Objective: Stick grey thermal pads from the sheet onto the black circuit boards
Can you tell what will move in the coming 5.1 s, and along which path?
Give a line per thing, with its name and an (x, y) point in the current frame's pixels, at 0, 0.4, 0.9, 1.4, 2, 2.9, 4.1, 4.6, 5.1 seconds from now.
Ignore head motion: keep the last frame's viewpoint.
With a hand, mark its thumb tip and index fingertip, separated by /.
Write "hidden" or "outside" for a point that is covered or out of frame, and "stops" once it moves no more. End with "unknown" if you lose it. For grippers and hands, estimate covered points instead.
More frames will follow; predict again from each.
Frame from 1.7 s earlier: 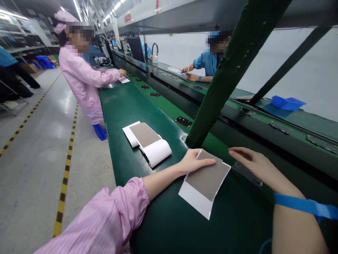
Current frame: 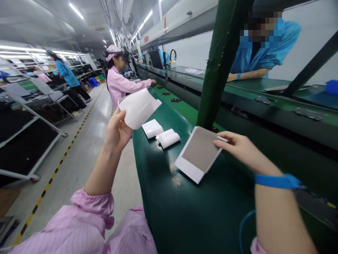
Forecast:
grey thermal pad sheet with exposed white backing: (198, 154) (182, 158) stops
full grey thermal pad sheet: (139, 109) (153, 133) (178, 163) (212, 162) (252, 168) (258, 244) (241, 227) (243, 222) (242, 227)
left hand: (125, 109)/(126, 101) (136, 132)/(132, 109) (160, 147)/(159, 120) (199, 193)/(175, 134) (270, 216)/(270, 187) (274, 218)/(263, 206) (257, 204)/(252, 203) (259, 205)/(256, 203) (259, 205)/(252, 201)
right hand: (211, 142)/(212, 141) (190, 147)/(192, 144) (200, 138)/(187, 145) (237, 184)/(237, 172) (285, 215)/(290, 197) (299, 232)/(295, 228) (283, 215)/(279, 224) (301, 222)/(297, 222) outside

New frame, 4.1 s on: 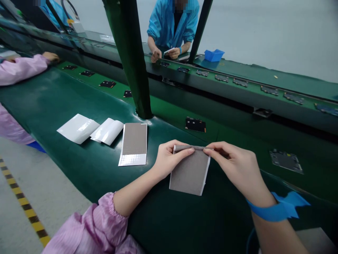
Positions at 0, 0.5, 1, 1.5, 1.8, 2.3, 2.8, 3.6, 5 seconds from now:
full grey thermal pad sheet: (190, 170) (190, 166) (191, 168) (192, 170) (191, 169) (191, 168) (186, 170) (186, 170) (184, 173)
black circuit board: (195, 125) (195, 125) (195, 125) (195, 125) (225, 133) (248, 145) (297, 170) stops
right hand: (206, 147)/(205, 153) (214, 145)/(212, 146) (224, 124)/(224, 130) (219, 130)/(221, 133) (225, 140)/(230, 135) (247, 133)/(255, 128) (201, 147)/(200, 150) (203, 146)/(202, 148) (195, 150)/(188, 147)

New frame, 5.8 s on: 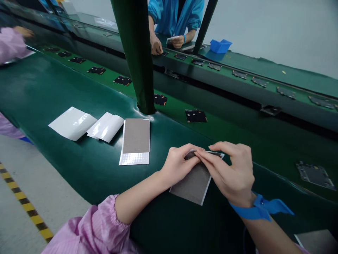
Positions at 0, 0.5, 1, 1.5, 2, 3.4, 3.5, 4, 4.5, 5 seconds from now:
full grey thermal pad sheet: (192, 179) (191, 181) (192, 182) (196, 168) (197, 172) (198, 167) stops
black circuit board: (196, 116) (196, 116) (196, 116) (196, 116) (196, 116) (267, 129) (239, 134) (306, 166) stops
black circuit board: (160, 100) (160, 100) (160, 100) (160, 100) (160, 100) (160, 100) (160, 100) (160, 100) (160, 100) (227, 127)
left hand: (199, 155)/(205, 154) (195, 155)/(202, 156) (199, 153)/(202, 152) (203, 148)/(199, 147) (203, 150)/(196, 148) (202, 146)/(194, 149) (201, 145)/(195, 148) stops
right hand: (204, 151)/(199, 152) (200, 150)/(195, 147) (202, 149)/(197, 145) (221, 146)/(218, 148) (229, 134)/(227, 139) (256, 128)/(262, 127) (229, 136)/(233, 137) (207, 141)/(209, 146) (221, 123)/(220, 126) (224, 128)/(231, 125)

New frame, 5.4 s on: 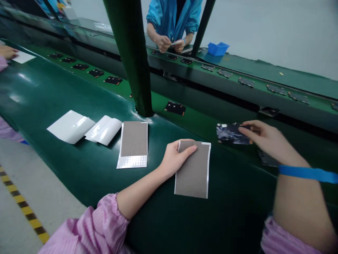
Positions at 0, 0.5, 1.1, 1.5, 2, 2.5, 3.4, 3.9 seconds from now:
black circuit board: (232, 133) (250, 145) (293, 175) stops
black circuit board: (175, 108) (175, 108) (175, 108) (175, 108) (175, 108) (210, 122) (240, 137) (269, 151)
right hand: (236, 129)/(241, 128) (207, 134)/(205, 136) (201, 126)/(203, 131) (199, 114)/(201, 118) (204, 117)/(206, 119) (211, 129)/(216, 123) (195, 138)/(199, 143) (188, 112)/(191, 117)

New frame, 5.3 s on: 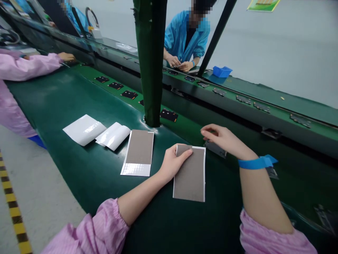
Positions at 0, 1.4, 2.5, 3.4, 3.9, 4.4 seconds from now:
full grey thermal pad sheet: (190, 173) (189, 169) (184, 162) (185, 164) stops
black circuit board: (169, 115) (182, 122) hidden hidden (217, 149) (217, 149)
black circuit board: (142, 102) (142, 102) (142, 102) (142, 102) (182, 124) (199, 132)
left hand: (192, 149)/(189, 149) (190, 146)/(189, 149) (182, 140)/(182, 141) (184, 141)/(184, 144) (183, 141)/(181, 139) (181, 140)/(181, 143)
right hand: (201, 132)/(202, 134) (188, 122)/(189, 122) (183, 135)/(186, 139) (186, 122)/(186, 125) (187, 130)/(195, 127) (199, 122)/(203, 120)

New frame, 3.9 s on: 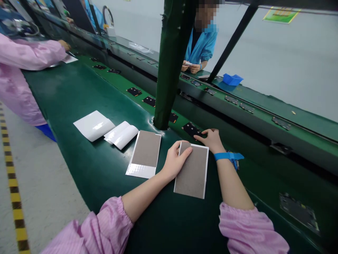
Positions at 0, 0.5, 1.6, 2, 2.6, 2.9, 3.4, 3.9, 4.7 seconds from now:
black circuit board: (193, 131) (212, 142) hidden hidden (245, 169) stops
black circuit board: (173, 118) (173, 118) (173, 118) (173, 118) (173, 118) (198, 138) (228, 143) hidden hidden
left hand: (192, 148)/(189, 145) (189, 146)/(189, 150) (190, 145)/(189, 150) (190, 146)/(189, 151) (190, 147)/(190, 152) (190, 147)/(189, 152) (191, 148)/(191, 151) (193, 149)/(190, 156) (194, 149)/(188, 158)
right hand: (193, 136)/(202, 134) (208, 129)/(211, 128) (192, 136)/(193, 140) (195, 127)/(196, 132) (199, 133)/(201, 135) (205, 135)/(208, 134) (220, 137)/(226, 133) (193, 146)/(196, 151) (199, 131)/(200, 138)

